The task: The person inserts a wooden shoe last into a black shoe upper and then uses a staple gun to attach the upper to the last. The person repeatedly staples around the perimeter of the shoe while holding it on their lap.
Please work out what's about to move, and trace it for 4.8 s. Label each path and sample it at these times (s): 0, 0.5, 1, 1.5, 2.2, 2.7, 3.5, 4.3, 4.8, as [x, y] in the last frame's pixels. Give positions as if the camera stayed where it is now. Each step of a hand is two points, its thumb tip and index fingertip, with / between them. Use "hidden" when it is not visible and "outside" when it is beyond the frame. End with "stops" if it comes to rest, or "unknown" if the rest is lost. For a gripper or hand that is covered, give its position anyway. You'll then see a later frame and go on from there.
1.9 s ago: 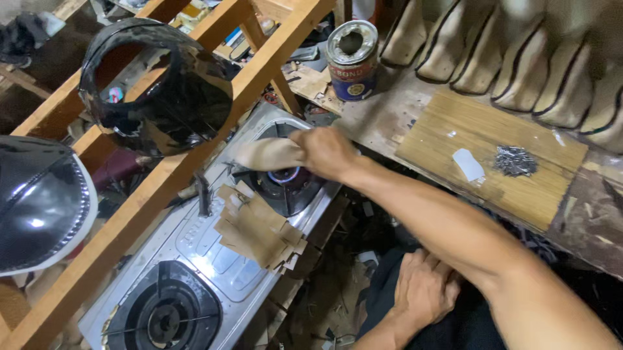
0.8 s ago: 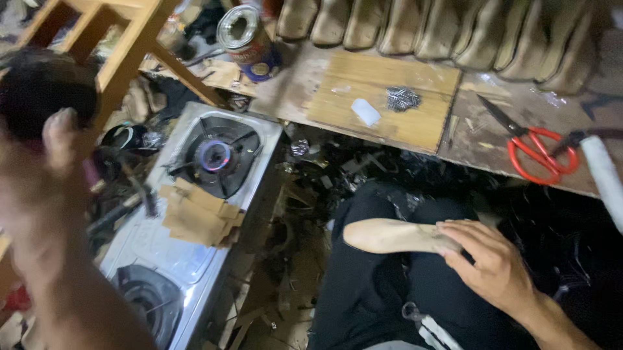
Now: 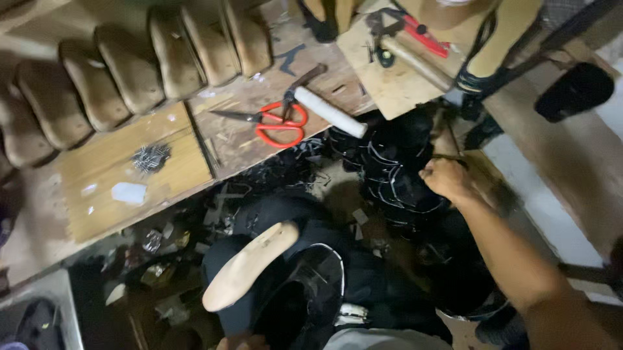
glossy black shoe upper: [302, 297] [303, 290] [309, 290] [310, 287] stops
glossy black shoe upper: [443, 185] [443, 185] [434, 188] [434, 191] [450, 180] [451, 190] [456, 205] [233, 231] [249, 82]
glossy black shoe upper: hidden hidden hidden hidden [410, 181] [413, 180] [374, 206] [186, 251] [150, 348]
left hand: [271, 336]/[277, 325] [267, 335]/[278, 326] [292, 331]/[291, 309] [294, 323]/[295, 301] [280, 258]/[286, 233] [365, 245]/[370, 227] [368, 253]/[356, 184] outside/[98, 254] outside
right hand: [411, 170]/[419, 167] [399, 170]/[428, 146] [407, 183]/[422, 164] [396, 183]/[413, 155] [430, 177]/[424, 161] [427, 176]/[432, 180] [439, 165]/[421, 167] [292, 167]/[270, 181] [297, 98]/[279, 53]

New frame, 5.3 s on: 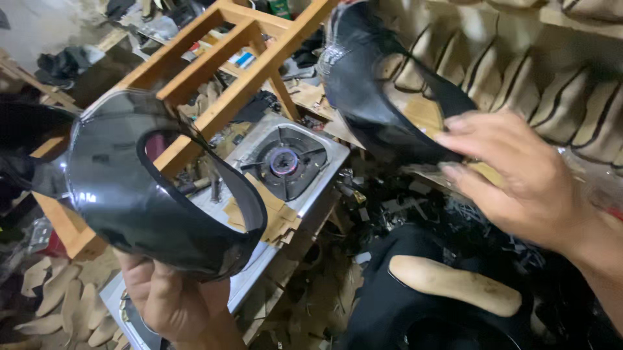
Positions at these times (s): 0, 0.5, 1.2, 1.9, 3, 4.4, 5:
wooden shoe last: [454, 285] [454, 285] [454, 285] [454, 285] [454, 285] [452, 298] [453, 305]
glossy black shoe upper: [443, 332] hidden hidden [428, 341] [435, 298] [468, 299] [469, 304]
glossy black shoe upper: [394, 92] [227, 25] [189, 103] stops
glossy black shoe upper: [165, 185] [214, 239] [143, 74] [166, 117] stops
left hand: [166, 261]/[148, 221] [185, 292]/[152, 258] [286, 260]/[273, 228] outside/[395, 325] [376, 271]/[384, 266] [387, 270]/[384, 275] [381, 272]/[380, 279]
right hand: [454, 176]/[449, 140] [232, 38]/outside [208, 99]/[189, 66] [432, 349]/[427, 321] outside/[502, 342] [515, 323]/[519, 307] [518, 340]/[519, 317]

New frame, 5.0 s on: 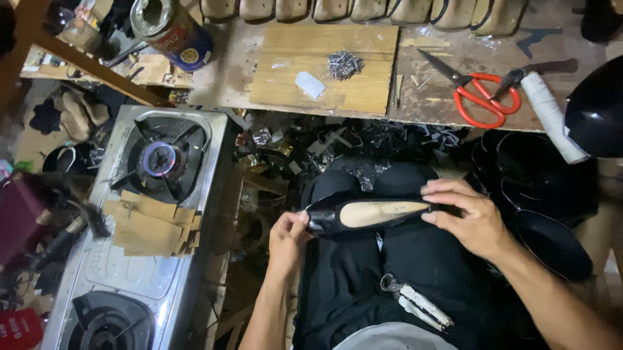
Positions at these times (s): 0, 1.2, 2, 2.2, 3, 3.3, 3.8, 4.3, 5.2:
wooden shoe last: [372, 213] [380, 254] [382, 266] [386, 264] [402, 206] [375, 260] [351, 247] [411, 268] [413, 278]
glossy black shoe upper: [364, 213] [376, 247] [378, 259] [383, 257] [390, 225] [375, 257] [352, 246] [414, 268] [437, 288]
pincers with white-wrapped handles: [417, 300] [417, 300] [417, 300] [417, 300] [417, 300] [417, 300] [409, 293] [458, 294] [510, 321]
left hand: [304, 213]/[306, 220] [307, 251]/[310, 255] [307, 254]/[309, 256] [312, 254]/[312, 257] [363, 248]/[355, 236] [372, 248]/[372, 215] [343, 223]/[347, 217] [419, 276]/[413, 244] [447, 304]/[446, 268]
right hand: [427, 218]/[424, 197] [438, 272]/[431, 240] [451, 287]/[441, 264] [456, 280]/[445, 255] [399, 239]/[398, 218] [382, 250]/[374, 219] [411, 315]/[405, 279] [480, 320]/[442, 303] [510, 322]/[509, 326]

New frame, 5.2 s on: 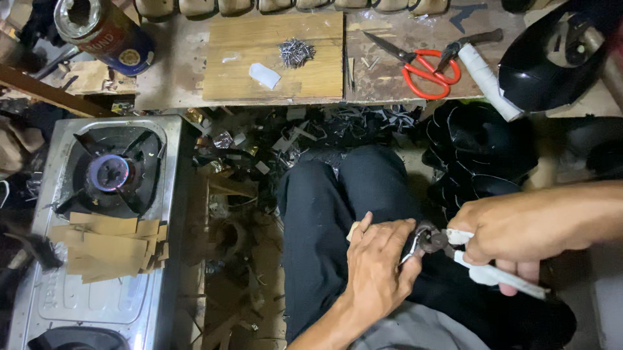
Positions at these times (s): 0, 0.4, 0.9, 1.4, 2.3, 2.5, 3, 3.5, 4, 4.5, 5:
wooden shoe last: [385, 238] [385, 235] [379, 222] [370, 228] [370, 233] [366, 234] [359, 229] [355, 220] [350, 220] [358, 214] [351, 238]
glossy black shoe upper: [407, 243] [393, 231] [381, 217] [372, 223] [371, 233] [366, 232] [358, 227] [355, 220] [349, 218] [358, 214] [348, 229]
pincers with white-wrapped handles: [472, 258] [440, 233] [414, 224] [401, 215] [400, 221] [391, 220] [374, 206] [440, 245] [373, 224] [428, 278] [428, 278]
left hand: [417, 256]/[412, 223] [400, 238]/[394, 206] [387, 220]/[382, 188] [364, 211]/[377, 181] [373, 195]/[376, 195] [365, 200]/[366, 193] [348, 210]/[356, 179] [341, 204]/[347, 173] [337, 204]/[341, 171] [312, 185]/[301, 149] [318, 217]/[320, 201]
right hand: [472, 260]/[472, 264] [434, 239]/[461, 252] [407, 232]/[413, 228] [398, 222]/[405, 224] [400, 232]/[420, 245] [390, 230]/[409, 241] [377, 216]/[387, 218] [426, 251]/[424, 229] [374, 231]/[385, 233] [417, 216]/[396, 214] [399, 254]/[394, 221]

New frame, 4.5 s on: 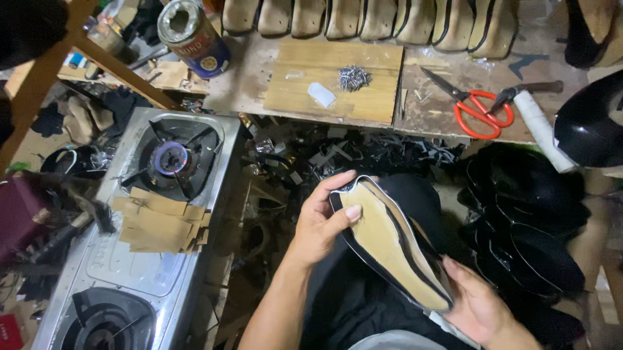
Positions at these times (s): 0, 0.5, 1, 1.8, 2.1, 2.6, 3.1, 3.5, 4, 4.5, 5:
wooden shoe last: [391, 245] [381, 268] [397, 299] [403, 304] [410, 251] [388, 215] [386, 221] [389, 215] [389, 217] [387, 217] [404, 194]
glossy black shoe upper: [391, 245] [379, 258] [396, 282] [401, 288] [404, 246] [388, 215] [386, 221] [389, 215] [389, 217] [387, 217] [404, 194]
pincers with white-wrapped handles: [450, 328] [450, 328] [450, 328] [450, 328] [448, 322] [452, 258] [452, 214] [438, 215] [500, 207] [446, 227] [472, 234]
left hand: [354, 209]/[349, 173] [352, 240]/[355, 225] [363, 266]/[361, 262] [359, 267]/[435, 279] [387, 245]/[384, 233] [418, 239]/[406, 214] [419, 239]/[407, 216] [417, 237]/[408, 213] [419, 236]/[409, 215] [419, 237]/[411, 213] [406, 186]/[394, 167]
right hand: [451, 259]/[427, 253] [429, 295]/[427, 259] [435, 269]/[430, 261] [437, 267]/[434, 268] [426, 296]/[435, 283] [457, 278]/[447, 258] [441, 221]/[438, 224] [433, 232]/[437, 231] [491, 203]/[475, 201] [435, 232]/[436, 242] [462, 236]/[444, 225]

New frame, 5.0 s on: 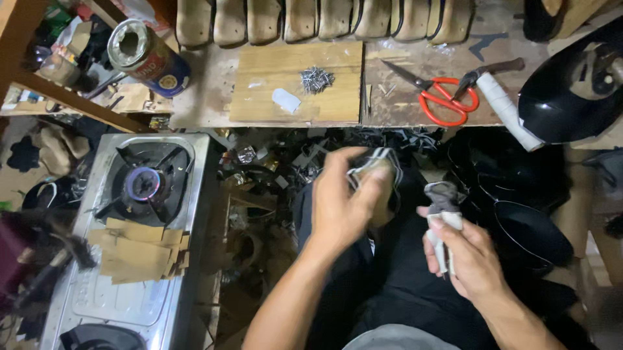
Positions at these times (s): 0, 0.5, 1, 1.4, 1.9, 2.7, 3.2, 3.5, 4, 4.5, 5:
wooden shoe last: [374, 190] [357, 198] [363, 196] [361, 195] [362, 196] [359, 194] [358, 199] [333, 237] [356, 252] [381, 242] [388, 247]
glossy black shoe upper: [374, 190] [359, 196] [369, 198] [363, 194] [364, 195] [361, 192] [363, 197] [335, 235] [356, 252] [379, 242] [383, 247]
pincers with white-wrapped handles: [443, 222] [352, 251] [361, 250] [349, 232] [353, 239] [364, 239] [363, 249] [374, 237] [334, 64] [391, 215] [400, 224]
left hand: [375, 182]/[361, 163] [328, 231]/[321, 214] [340, 241]/[337, 227] [331, 226]/[327, 210] [335, 216]/[333, 200] [331, 235]/[330, 201] [335, 242]/[336, 208] [296, 261]/[306, 223] [352, 235]/[348, 216] [382, 219]/[365, 195] [383, 221]/[384, 192]
right hand: [438, 222]/[421, 213] [359, 251]/[348, 240] [370, 255]/[366, 233] [357, 239]/[359, 232] [363, 249]/[362, 238] [367, 247]/[369, 251] [369, 257]/[363, 245] [384, 247]/[367, 229] [357, 78]/[360, 82] [414, 224]/[387, 214] [431, 238]/[401, 203]

